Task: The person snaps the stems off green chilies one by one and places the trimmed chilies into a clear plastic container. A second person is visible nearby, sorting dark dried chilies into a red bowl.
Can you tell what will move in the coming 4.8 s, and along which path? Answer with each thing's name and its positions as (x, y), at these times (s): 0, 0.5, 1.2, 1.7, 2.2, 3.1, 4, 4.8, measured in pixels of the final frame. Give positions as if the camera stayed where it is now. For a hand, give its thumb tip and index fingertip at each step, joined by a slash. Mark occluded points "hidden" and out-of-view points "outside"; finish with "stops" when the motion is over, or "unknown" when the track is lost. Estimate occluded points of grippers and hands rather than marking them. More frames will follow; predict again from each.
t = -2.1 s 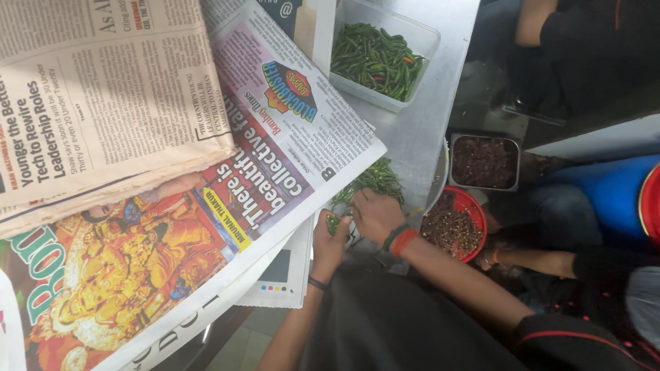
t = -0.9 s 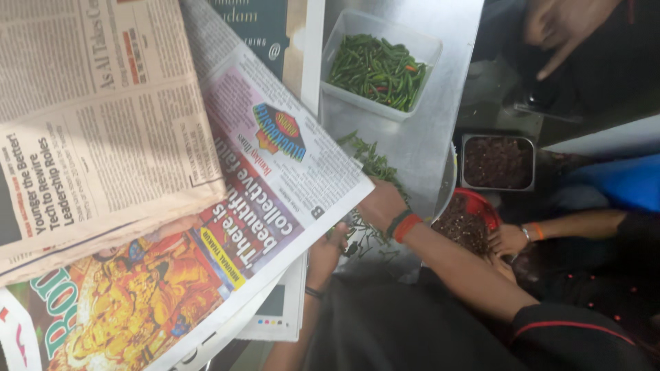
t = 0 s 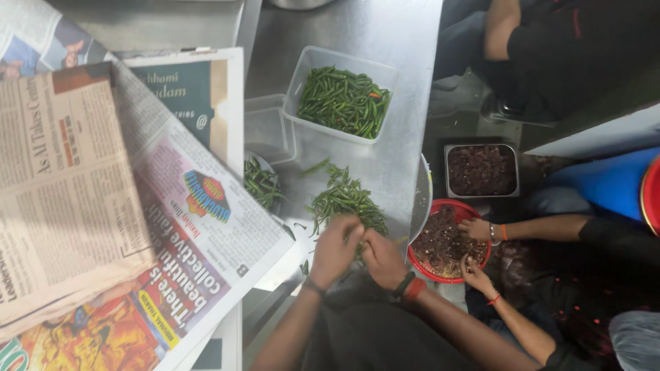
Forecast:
handful of green chilies: hidden hidden hidden (314, 256) (318, 273) (320, 299) (324, 284) (322, 277)
left hand: (358, 230)/(354, 224) (322, 251)/(321, 239) (315, 238)/(311, 232) (325, 254)/(310, 257) (337, 262)/(319, 269) (323, 283)/(319, 283) (324, 283)/(330, 283) (331, 272)/(337, 274)
right hand: (365, 245)/(365, 243) (327, 246)/(326, 245) (327, 216)/(320, 210) (348, 252)/(346, 244) (348, 248)/(353, 249) (324, 245)/(323, 239) (320, 259)/(316, 250) (339, 236)/(336, 233)

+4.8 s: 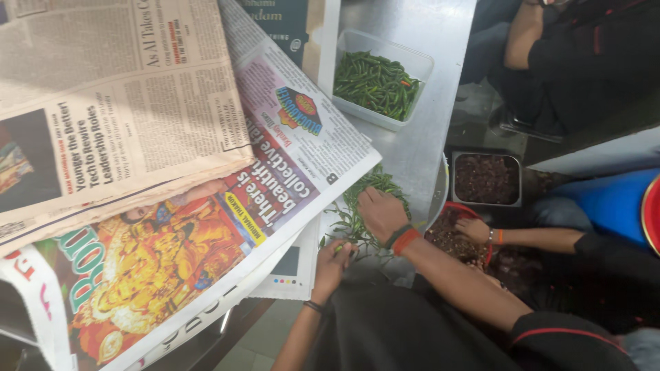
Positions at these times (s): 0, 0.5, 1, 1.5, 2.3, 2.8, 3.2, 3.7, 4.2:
handful of green chilies: (339, 250) (340, 258) (341, 265) (339, 259) (337, 249) (335, 280) (343, 270) (352, 258) (335, 236)
left hand: (348, 247)/(353, 250) (337, 235)/(334, 231) (348, 255)/(355, 263) (333, 265)/(335, 257) (349, 240)/(356, 242) (342, 273)/(347, 279) (328, 265)/(333, 260) (359, 246)/(362, 247) (351, 227)/(348, 232)
right hand: (364, 210)/(361, 206) (339, 225)/(340, 219) (351, 218)/(351, 213) (346, 245)/(345, 240) (357, 236)/(357, 234) (362, 226)/(351, 215) (339, 238)/(331, 231) (366, 201)/(360, 193) (357, 228)/(361, 229)

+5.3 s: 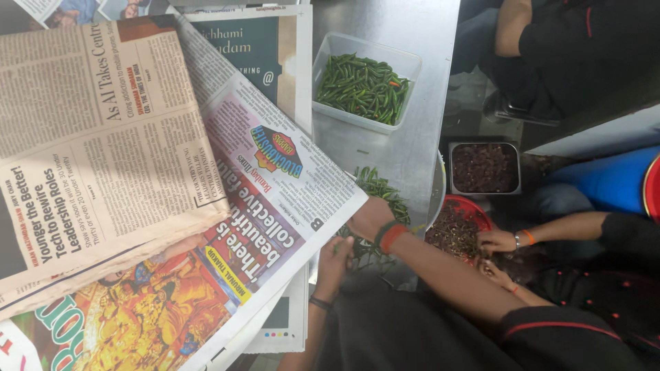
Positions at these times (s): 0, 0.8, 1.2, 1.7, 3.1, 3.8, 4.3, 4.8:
handful of green chilies: (339, 247) hidden hidden hidden hidden hidden (351, 194) (352, 76)
left hand: (351, 238)/(352, 250) (342, 230)/(347, 233) (344, 225)/(338, 211) (338, 231)/(328, 216) (327, 220)/(319, 208) (340, 216)/(332, 208) (359, 190)/(355, 188) (366, 71)/(346, 66)
right hand: (346, 210)/(346, 203) (354, 193)/(350, 184) (358, 218)/(354, 210) (341, 197)/(350, 186) (339, 211)/(338, 202) (347, 209)/(346, 202) (369, 193)/(376, 189) (477, 298)/(462, 270)

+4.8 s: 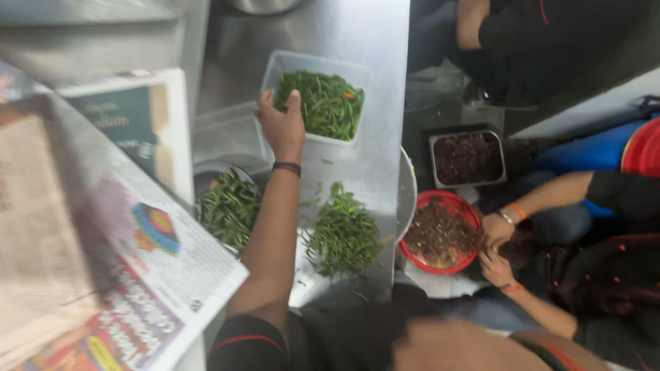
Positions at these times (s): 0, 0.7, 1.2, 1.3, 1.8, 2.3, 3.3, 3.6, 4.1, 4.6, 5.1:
handful of green chilies: hidden hidden hidden hidden (303, 259) (287, 274) (295, 258) (298, 264) (300, 268) (286, 262) hidden
left hand: (294, 95)/(275, 91) (337, 178)/(332, 174) (300, 179)/(297, 178) (292, 191)/(289, 190) (301, 257)/(301, 250) (300, 259)/(297, 257) (302, 252)/(303, 246) (305, 254)/(304, 256) (303, 256)/(306, 257) (295, 252)/(295, 247) (298, 268)/(300, 264)
right hand: (385, 349)/(369, 321) (329, 269)/(328, 253) (322, 247)/(323, 230) (321, 232)/(324, 214) (308, 267)/(313, 262) (305, 269)/(311, 276) (310, 244)/(308, 238) (312, 263)/(311, 252) (308, 212)/(306, 203) (297, 260)/(293, 249) (322, 217)/(328, 210)

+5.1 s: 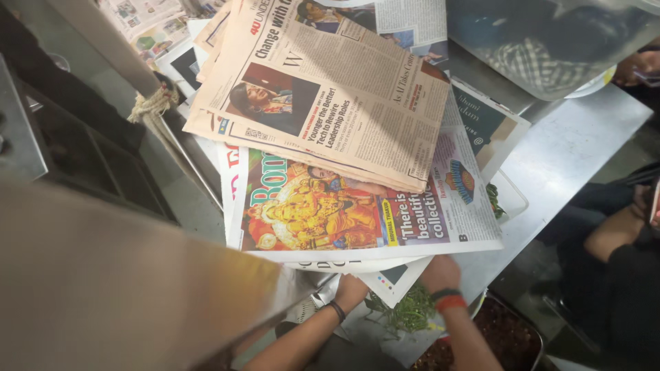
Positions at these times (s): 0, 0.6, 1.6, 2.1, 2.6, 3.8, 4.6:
left hand: (373, 277)/(374, 276) (394, 291)/(398, 283) (396, 296)/(401, 301) (404, 289)/(404, 295) (392, 269)/(398, 293) (414, 299)/(411, 296) (383, 293)/(384, 279)
right hand: (420, 261)/(427, 261) (400, 283)/(398, 277) (458, 304)/(472, 284) outside/(485, 349) outside/(491, 359) (425, 295)/(413, 297) (420, 293)/(421, 290)

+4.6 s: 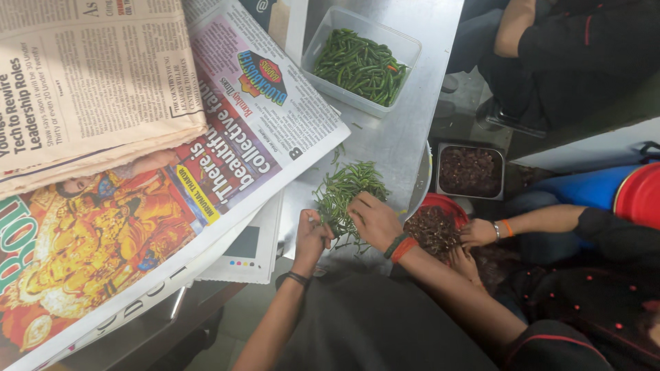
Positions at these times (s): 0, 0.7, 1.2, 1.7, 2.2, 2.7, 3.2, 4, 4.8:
handful of green chilies: (318, 224) (327, 231) (328, 221) (330, 226) (327, 221) (327, 225) (319, 214) (327, 219) (332, 220)
left hand: (324, 232)/(318, 220) (327, 216)/(328, 227) (344, 214)/(345, 215) (324, 206)/(338, 217) (339, 215)/(340, 217) (332, 216)/(329, 215) (330, 205)/(326, 206) (333, 209)/(335, 207) (338, 212)/(337, 214)
right hand: (353, 214)/(352, 211) (356, 209)/(347, 198) (347, 223)/(347, 214) (344, 224)/(340, 219) (347, 214)/(345, 211) (356, 197)/(358, 192) (338, 208)/(342, 206) (356, 198)/(357, 196) (354, 207)/(363, 203)

